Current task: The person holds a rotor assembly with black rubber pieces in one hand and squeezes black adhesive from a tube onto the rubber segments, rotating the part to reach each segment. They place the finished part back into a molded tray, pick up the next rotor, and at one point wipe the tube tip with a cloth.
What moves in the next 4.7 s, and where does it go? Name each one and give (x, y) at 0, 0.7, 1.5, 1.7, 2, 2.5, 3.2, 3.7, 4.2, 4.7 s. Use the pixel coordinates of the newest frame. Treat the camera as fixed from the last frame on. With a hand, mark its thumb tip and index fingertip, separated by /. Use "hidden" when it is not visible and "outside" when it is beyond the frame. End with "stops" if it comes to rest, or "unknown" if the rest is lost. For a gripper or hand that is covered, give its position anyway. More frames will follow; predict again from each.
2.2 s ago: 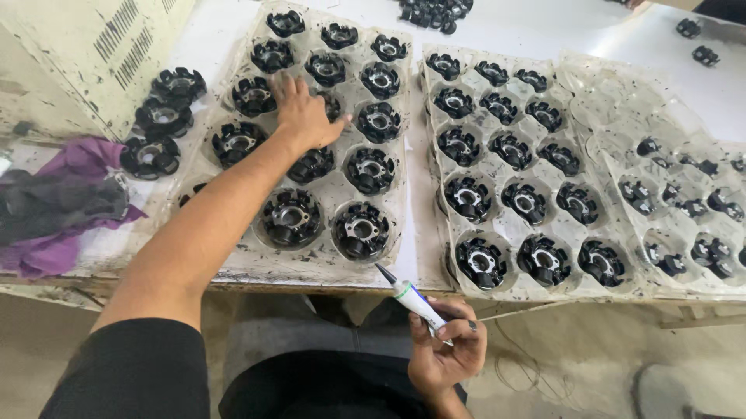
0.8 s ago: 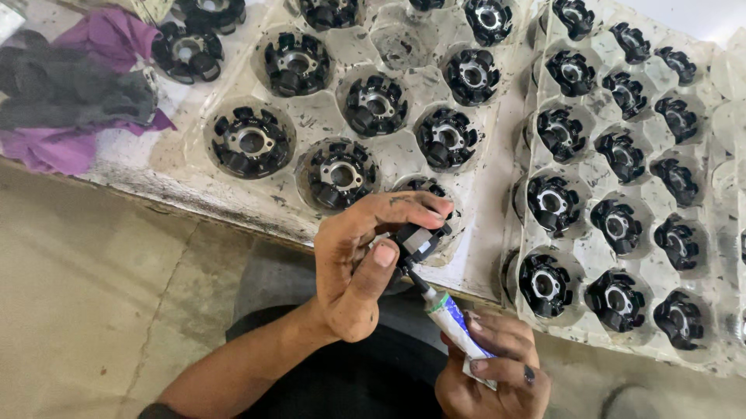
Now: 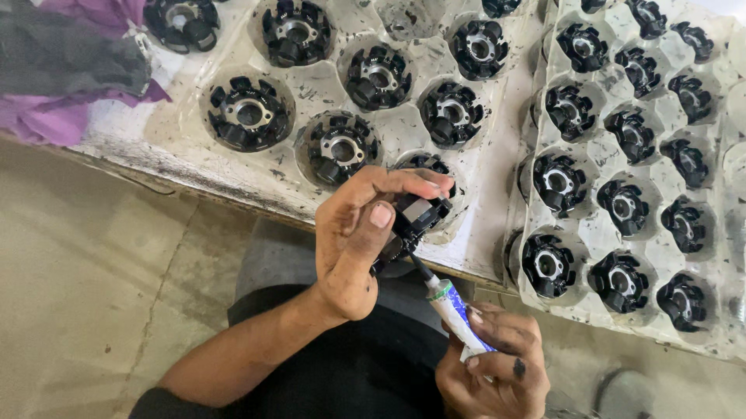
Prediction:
white and blue adhesive tube: (456, 315) (467, 319) (461, 324) (471, 325) (521, 330) (493, 328) (482, 312) (467, 275) (458, 309) (450, 330)
black rotor with metal hub: (408, 223) (395, 238) (389, 242) (387, 239) (385, 134) (404, 12) (397, 5) stops
black rotor with metal hub: outside outside outside outside outside outside outside (430, 93) (400, 207) (404, 245)
left hand: (381, 209)/(422, 201) (353, 208)/(391, 192) (344, 210)/(389, 201) (344, 199)/(389, 195) (352, 95)/(386, 94) outside outside (399, 152)/(392, 60) (382, 223)/(410, 186) (409, 258)/(428, 222)
right hand: (449, 321)/(486, 353) (464, 310)/(516, 358) (455, 317)/(528, 352) (466, 324)/(515, 365) (519, 338)/(565, 375) (487, 321)/(520, 359) (479, 317)/(514, 343) (472, 285)/(504, 293) (450, 307)/(495, 343) (448, 337)/(482, 367)

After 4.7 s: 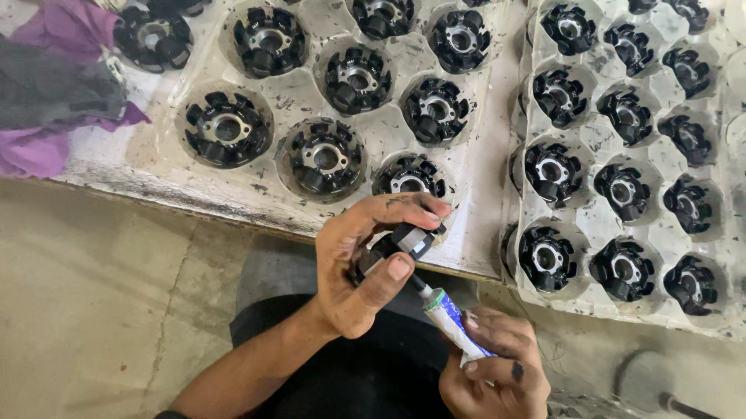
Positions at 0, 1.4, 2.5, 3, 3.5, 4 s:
white and blue adhesive tube: (452, 325) (467, 327) (516, 330) (506, 328) (502, 311) (476, 328)
black rotor with metal hub: (396, 250) (394, 250) (397, 124) outside outside outside
left hand: (403, 261)/(420, 224) (351, 228)/(396, 205) (365, 66)/(412, 73) outside outside (481, 74)/(440, 50)
right hand: (451, 331)/(485, 359) (468, 327)/(515, 368) (510, 336)/(551, 372) (503, 328)/(545, 357) (495, 316)/(534, 345) (469, 329)/(507, 363)

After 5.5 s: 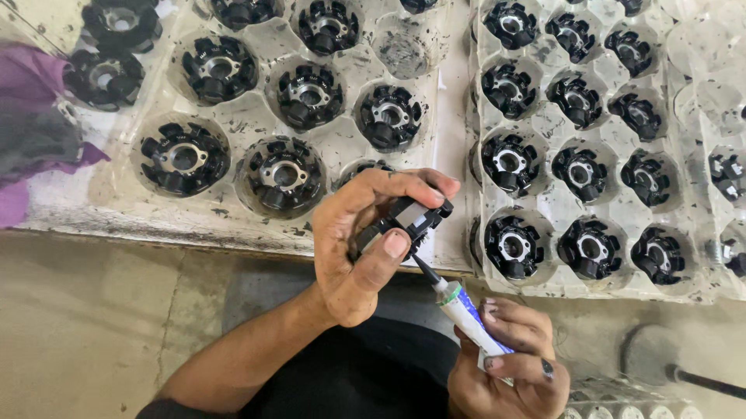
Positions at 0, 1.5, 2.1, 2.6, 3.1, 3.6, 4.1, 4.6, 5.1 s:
white and blue adhesive tube: (469, 319) (488, 322) (477, 326) (509, 330) (492, 316) (502, 304) (536, 294) (485, 267) (470, 298)
black rotor with metal hub: (402, 223) (386, 234) (392, 244) (393, 217) (405, 99) (411, 38) stops
black rotor with metal hub: (417, 3) hidden hidden hidden hidden outside (456, 100) (374, 179) (405, 204)
left hand: (403, 239)/(423, 204) (345, 212)/(380, 185) (349, 216)/(391, 201) (351, 181)/(394, 173) unknown
right hand: (460, 314)/(510, 354) (480, 315)/(534, 357) (470, 317)/(525, 354) (501, 325)/(558, 366) (481, 315)/(528, 350) (492, 299)/(533, 329) (532, 296)/(553, 320) (487, 283)/(517, 287) (461, 295)/(513, 324)

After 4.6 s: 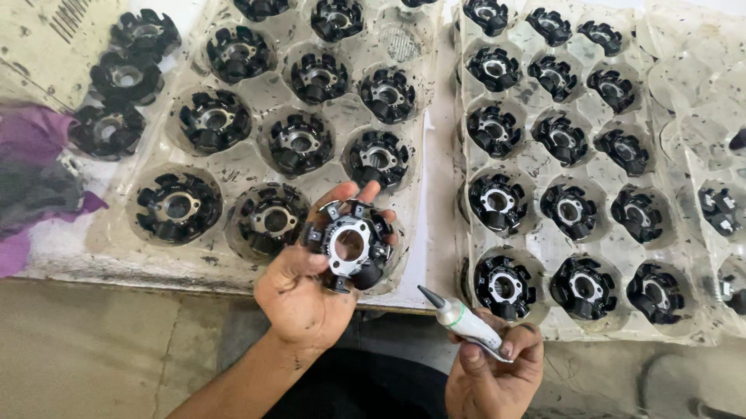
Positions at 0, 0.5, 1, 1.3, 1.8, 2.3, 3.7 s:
white and blue adhesive tube: (470, 327) (453, 364) (442, 367) (443, 362) (449, 371) (471, 373) (491, 310)
black rotor with metal hub: (349, 244) (374, 279) (379, 288) (381, 281) (380, 288) (376, 287) (352, 105)
left hand: (313, 255)/(352, 191) (362, 294)/(394, 253) (369, 296)/(402, 259) (370, 284)/(402, 250) (365, 287)/(395, 254) (330, 269)/(370, 243) (331, 58)/(360, 73)
right hand: (471, 346)/(504, 349) (445, 359)/(498, 396) (443, 376)/(478, 410) (443, 371)/(476, 406) (450, 383)/(485, 415) (460, 357)/(514, 394) (484, 306)/(506, 349)

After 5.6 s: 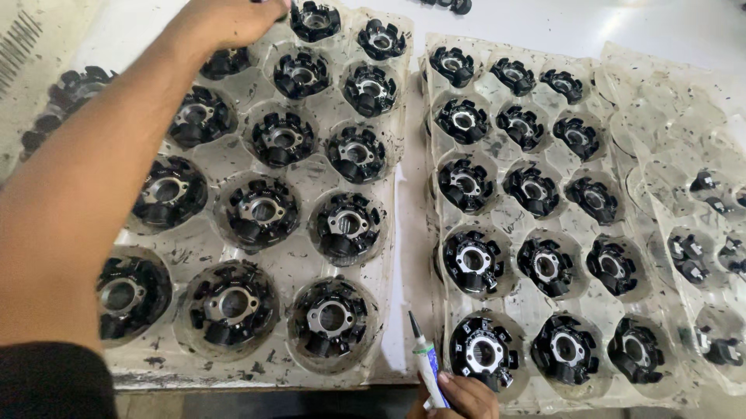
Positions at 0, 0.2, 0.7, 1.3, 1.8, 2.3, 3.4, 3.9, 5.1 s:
white and blue adhesive tube: (429, 372) (435, 374) outside outside outside outside outside outside (405, 354)
black rotor with metal hub: (277, 6) (281, 87) (279, 407) outside outside outside outside outside hidden
left hand: (296, 3)/(281, 0) (313, 96)/(293, 98) (226, 386)/(307, 314) outside outside outside outside/(299, 388) (241, 407)/(311, 374) unknown
right hand: (431, 386)/(442, 397) (427, 382)/(446, 406) outside outside outside outside outside outside (386, 359)/(421, 370)

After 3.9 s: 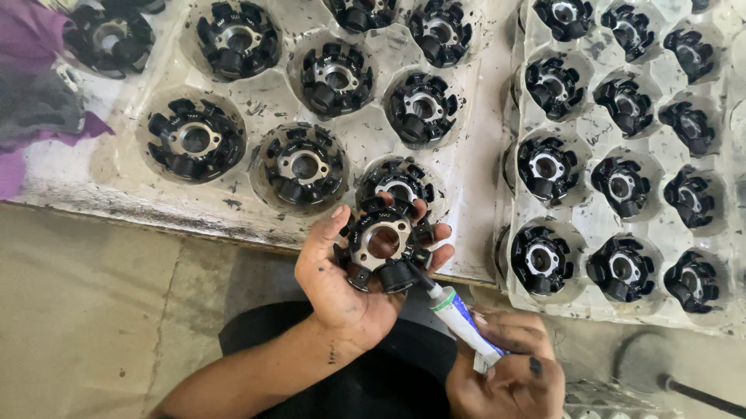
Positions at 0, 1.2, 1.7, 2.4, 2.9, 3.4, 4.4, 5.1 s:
white and blue adhesive tube: (463, 325) (453, 232) (432, 225) (431, 239) (444, 231) (447, 255) (432, 311) (438, 310)
black rotor with metal hub: (382, 242) hidden hidden outside outside outside hidden hidden
black rotor with metal hub: outside outside outside outside outside (295, 122) (375, 229) (382, 222)
right hand: (462, 326)/(518, 355) (434, 234)/(467, 246) (424, 222)/(449, 228) (426, 232)/(447, 243) (432, 226)/(453, 246) (447, 264)/(471, 269) (430, 311)/(449, 349) (439, 310)/(457, 347)

